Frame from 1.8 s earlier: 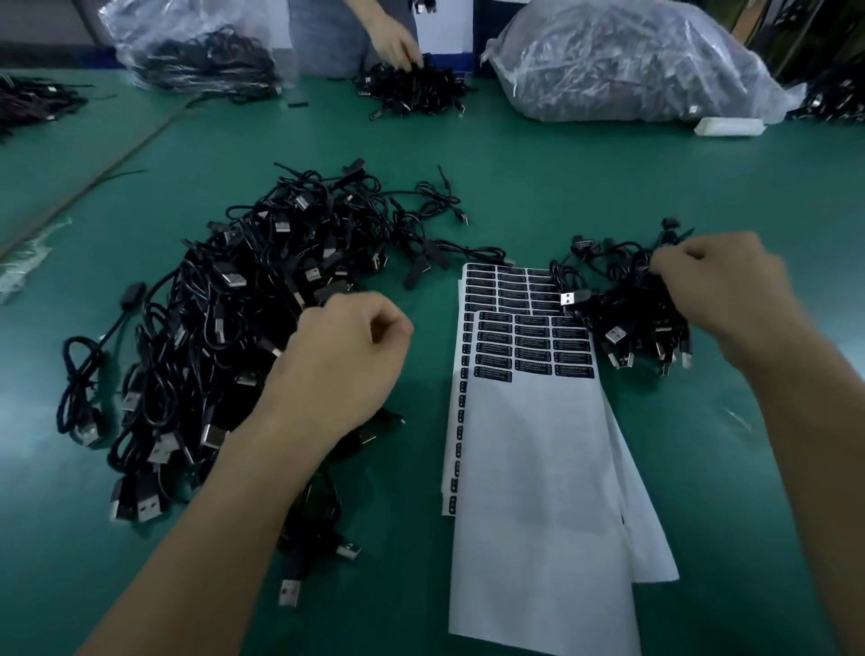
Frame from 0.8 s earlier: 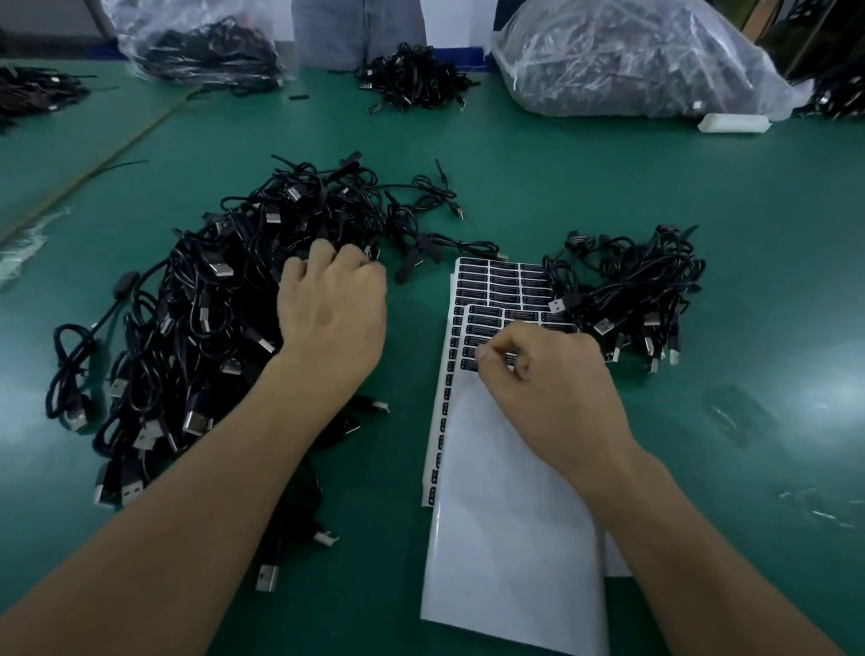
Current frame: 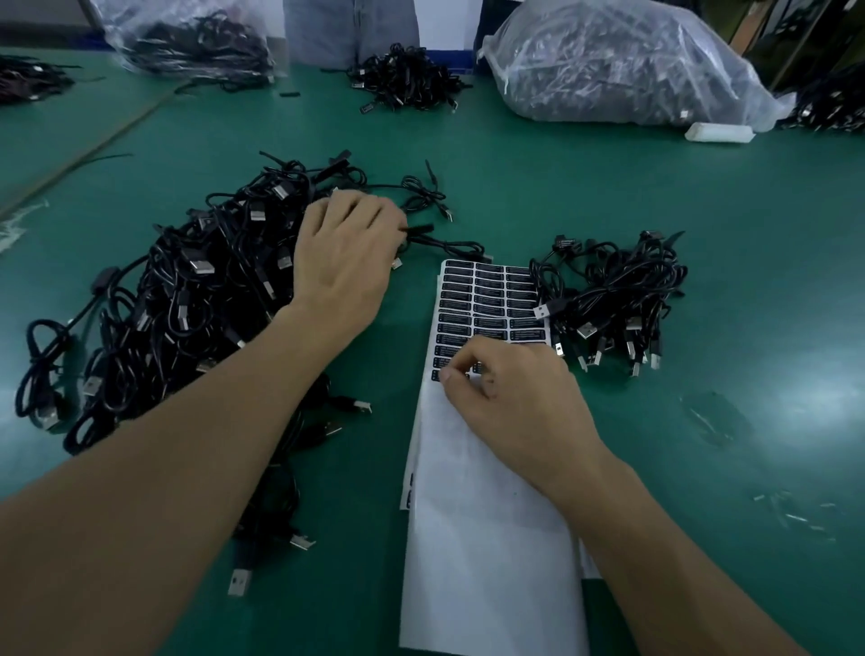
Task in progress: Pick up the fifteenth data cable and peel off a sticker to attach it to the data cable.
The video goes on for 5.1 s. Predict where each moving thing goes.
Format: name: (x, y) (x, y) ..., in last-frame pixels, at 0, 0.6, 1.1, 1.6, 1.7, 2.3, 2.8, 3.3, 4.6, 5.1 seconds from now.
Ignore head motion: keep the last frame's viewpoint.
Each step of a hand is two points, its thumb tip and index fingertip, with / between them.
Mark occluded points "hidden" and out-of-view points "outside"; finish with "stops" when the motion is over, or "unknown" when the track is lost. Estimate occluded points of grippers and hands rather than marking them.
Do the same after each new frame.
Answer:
black bundled USB data cable: (409, 239) (427, 340) (414, 319) (411, 322) (409, 322) (400, 313) (402, 317) (403, 319) (379, 306) (365, 296)
white backing sheet with a few rows of black stickers: (496, 484) (496, 484) (496, 484) (500, 480) (506, 477) (470, 452) (458, 457) (462, 453) (472, 450) (475, 471)
small black label sticker: (443, 376) (443, 376) (443, 376) (443, 376) (443, 376) (409, 365) (417, 364) (416, 366) (399, 349) (418, 353)
left hand: (392, 223)/(392, 217) (439, 323)/(435, 342) (401, 305)/(409, 345) (393, 318)/(403, 365) (390, 316)/(403, 363) (458, 373)/(390, 352) (449, 368)/(397, 350) (449, 368)/(398, 350) (400, 328)/(362, 351) (405, 338)/(352, 349)
right hand: (444, 368)/(450, 383) (457, 369)/(451, 334) (465, 337)/(461, 323) (472, 385)/(523, 307) (476, 378)/(517, 292) (460, 363)/(459, 349) (455, 362)/(455, 337) (458, 363)/(455, 342) (486, 350)/(510, 319) (442, 373)/(456, 345)

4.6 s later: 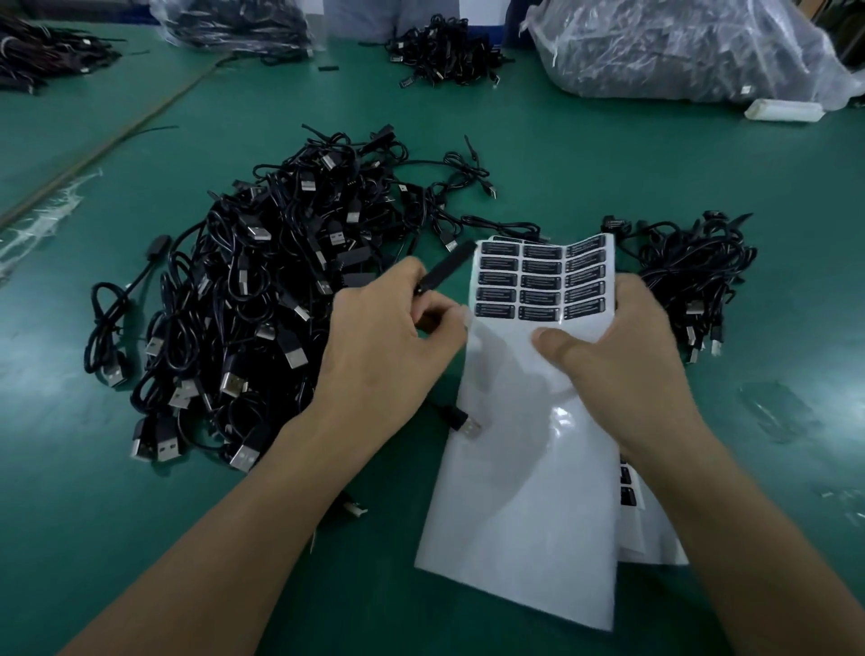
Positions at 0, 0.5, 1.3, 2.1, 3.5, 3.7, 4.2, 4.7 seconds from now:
black bundled USB data cable: (432, 279) (419, 267) (419, 266) (437, 261) (488, 298) (490, 305) stops
white backing sheet with a few rows of black stickers: (531, 426) (536, 449) stops
small black label sticker: (465, 318) (482, 323) (489, 305) (505, 297) (509, 290) (502, 292) (500, 299) (500, 298)
left hand: (452, 302)/(415, 323) (457, 312)/(405, 321) (466, 323)/(414, 317) (461, 267)/(463, 315) (469, 304)/(488, 328) (474, 309)/(495, 330) (483, 325)/(506, 344) (477, 321)/(503, 335)
right hand: (538, 329)/(567, 297) (492, 350)/(508, 322) (489, 314)/(489, 323) (510, 298)/(506, 317) (510, 298)/(501, 308) (509, 300)/(496, 310) stops

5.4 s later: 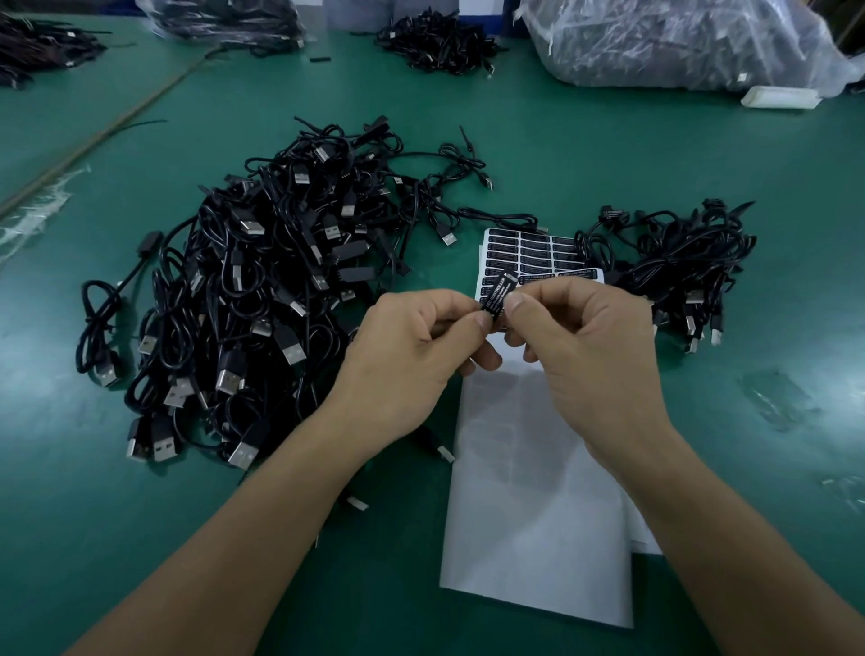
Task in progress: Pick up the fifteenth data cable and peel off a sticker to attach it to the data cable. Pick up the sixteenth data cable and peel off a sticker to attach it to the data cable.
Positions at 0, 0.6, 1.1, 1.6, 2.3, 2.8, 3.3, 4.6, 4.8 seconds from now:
black bundled USB data cable: (491, 306) (491, 306) (493, 305) (491, 304) (492, 307) (492, 299) (505, 319) (694, 232) hidden
small black label sticker: (499, 293) (499, 296) (502, 293) (498, 293) (500, 295) (506, 286) (511, 317) hidden hidden
left hand: (490, 316)/(504, 330) (487, 317)/(497, 334) (482, 315)/(499, 329) (482, 311)/(500, 325) (489, 317)/(505, 332) (490, 314)/(506, 332) (524, 328)/(498, 355) (347, 228)/(383, 250) (307, 223)/(352, 248)
right hand: (509, 292)/(501, 308) (504, 298)/(502, 311) (511, 293)/(507, 310) (506, 292)/(499, 307) (505, 298)/(499, 309) (491, 294)/(525, 271) (524, 269)/(506, 308) (699, 177)/(741, 136) (652, 187)/(693, 163)

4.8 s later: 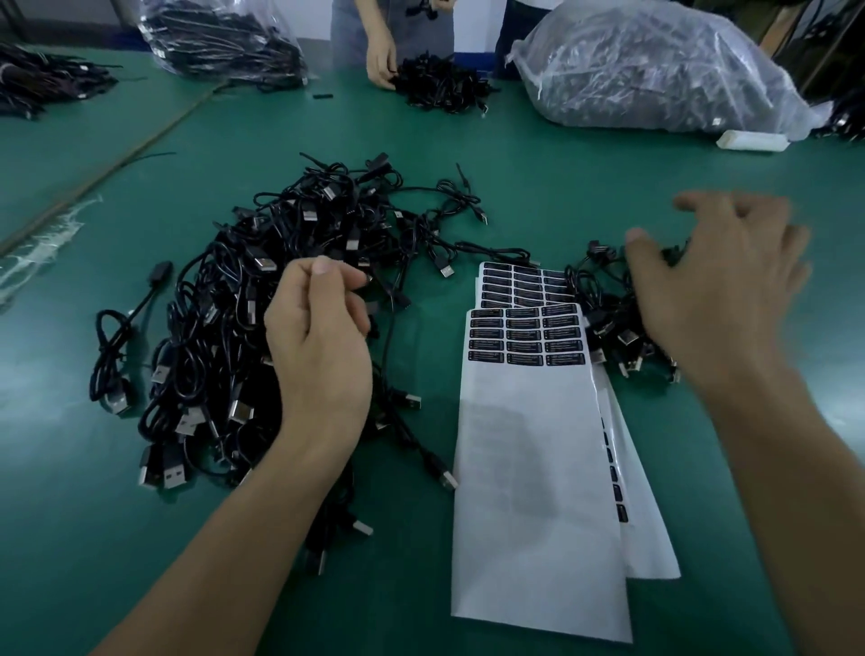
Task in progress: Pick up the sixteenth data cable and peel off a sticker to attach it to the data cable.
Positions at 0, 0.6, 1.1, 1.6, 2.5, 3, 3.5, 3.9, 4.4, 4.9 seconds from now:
black bundled USB data cable: (397, 419) (399, 387) (412, 426) (405, 452) (426, 466) (428, 475) (426, 479) (426, 485) (421, 487) (409, 472)
white backing sheet with a few rows of black stickers: (537, 464) (537, 464) (537, 464) (530, 469) (523, 474) (514, 487) (500, 499) stops
small black label sticker: (565, 358) (565, 358) (565, 358) (565, 358) (505, 351) (489, 356) (486, 358) (482, 359) (478, 360) (463, 348)
left hand: (318, 262)/(361, 286) (312, 263)/(357, 300) (383, 264)/(424, 293) (404, 303)/(422, 335) (471, 325)/(434, 337) (505, 366)/(450, 340) (503, 365)/(451, 346) (491, 362)/(450, 358) (468, 353)/(436, 357) (438, 334)/(391, 337)
right hand: (635, 232)/(671, 210) (380, 326)/(411, 354) (403, 393)/(404, 422) (496, 370)/(556, 329) (493, 359)/(518, 309) (509, 341)/(492, 358) (496, 347)/(482, 361) (488, 349)/(479, 371) (499, 349)/(494, 377) (520, 345)/(536, 345)

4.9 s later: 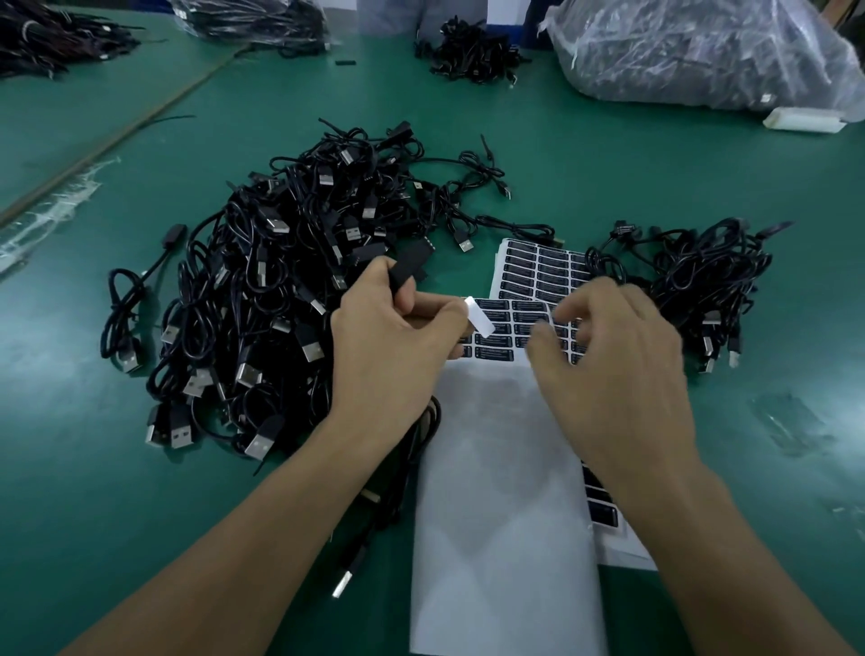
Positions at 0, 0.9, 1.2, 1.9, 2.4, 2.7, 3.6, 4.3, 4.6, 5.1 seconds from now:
black bundled USB data cable: (416, 446) (427, 448) (429, 448) (429, 447) (434, 452) (437, 468) (471, 478) (478, 480) stops
small black label sticker: (480, 317) (484, 321) (488, 324) (499, 308) (527, 297) (560, 239) (510, 300) (511, 304) stops
left hand: (453, 307)/(403, 308) (469, 316)/(422, 308) (468, 306)/(426, 308) (481, 327)/(430, 311) (469, 273)/(467, 320) (480, 296)/(489, 339) (497, 314)/(512, 323) (510, 342)/(520, 323) stops
right hand: (539, 322)/(556, 324) (484, 339)/(494, 324) (497, 329)/(494, 333) (513, 303)/(507, 300) (528, 300)/(524, 312) (518, 293)/(554, 241) (510, 310)/(505, 312) (514, 309)/(509, 313) (512, 310)/(508, 314) (513, 311)/(510, 321)

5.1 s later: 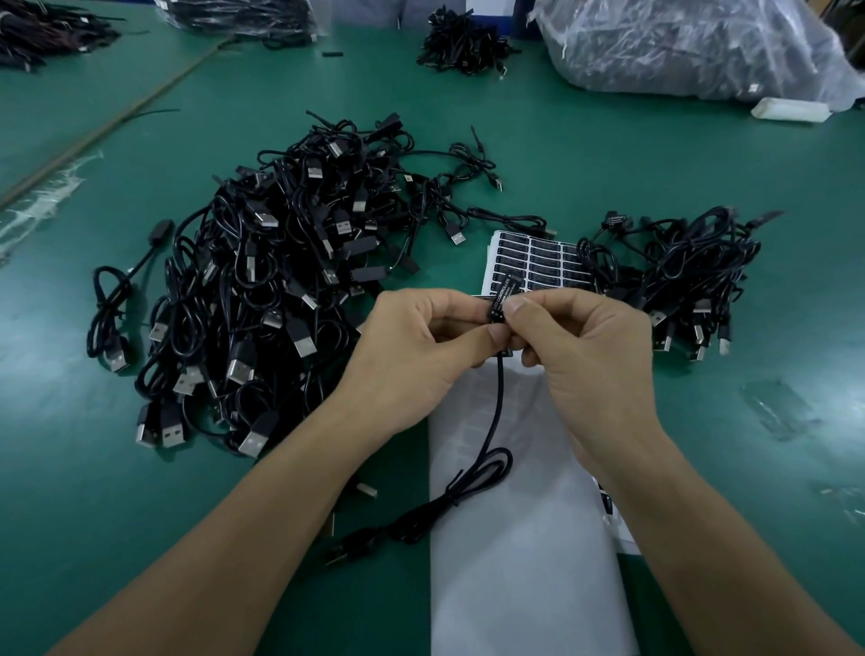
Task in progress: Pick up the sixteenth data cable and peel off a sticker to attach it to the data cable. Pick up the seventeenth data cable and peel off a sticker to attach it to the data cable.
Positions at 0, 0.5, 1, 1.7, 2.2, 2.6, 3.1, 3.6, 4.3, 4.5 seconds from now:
black bundled USB data cable: (476, 475) (477, 473) (478, 474) (480, 476) (481, 477) (483, 479) (471, 498) (454, 388) (693, 249) hidden
white backing sheet with a few rows of black stickers: (520, 483) (520, 483) (520, 483) (520, 483) (520, 483) (520, 483) (520, 483) (520, 483) (531, 453) (530, 439)
left hand: (508, 334)/(511, 318) (509, 331)/(511, 317) (511, 331)/(512, 318) (511, 336)/(512, 321) (511, 339)/(512, 326) (511, 337)/(515, 327) (509, 322)/(510, 337) (347, 220)/(357, 248) (550, 413)/(503, 340) (547, 410)/(509, 330)
right hand: (507, 301)/(504, 311) (505, 300)/(500, 310) (507, 300)/(499, 313) (505, 302)/(501, 310) (497, 299)/(505, 308) (496, 299)/(527, 273) (533, 274)/(504, 288) (431, 382)/(454, 397) (708, 199)/(720, 202) (670, 202)/(694, 180)

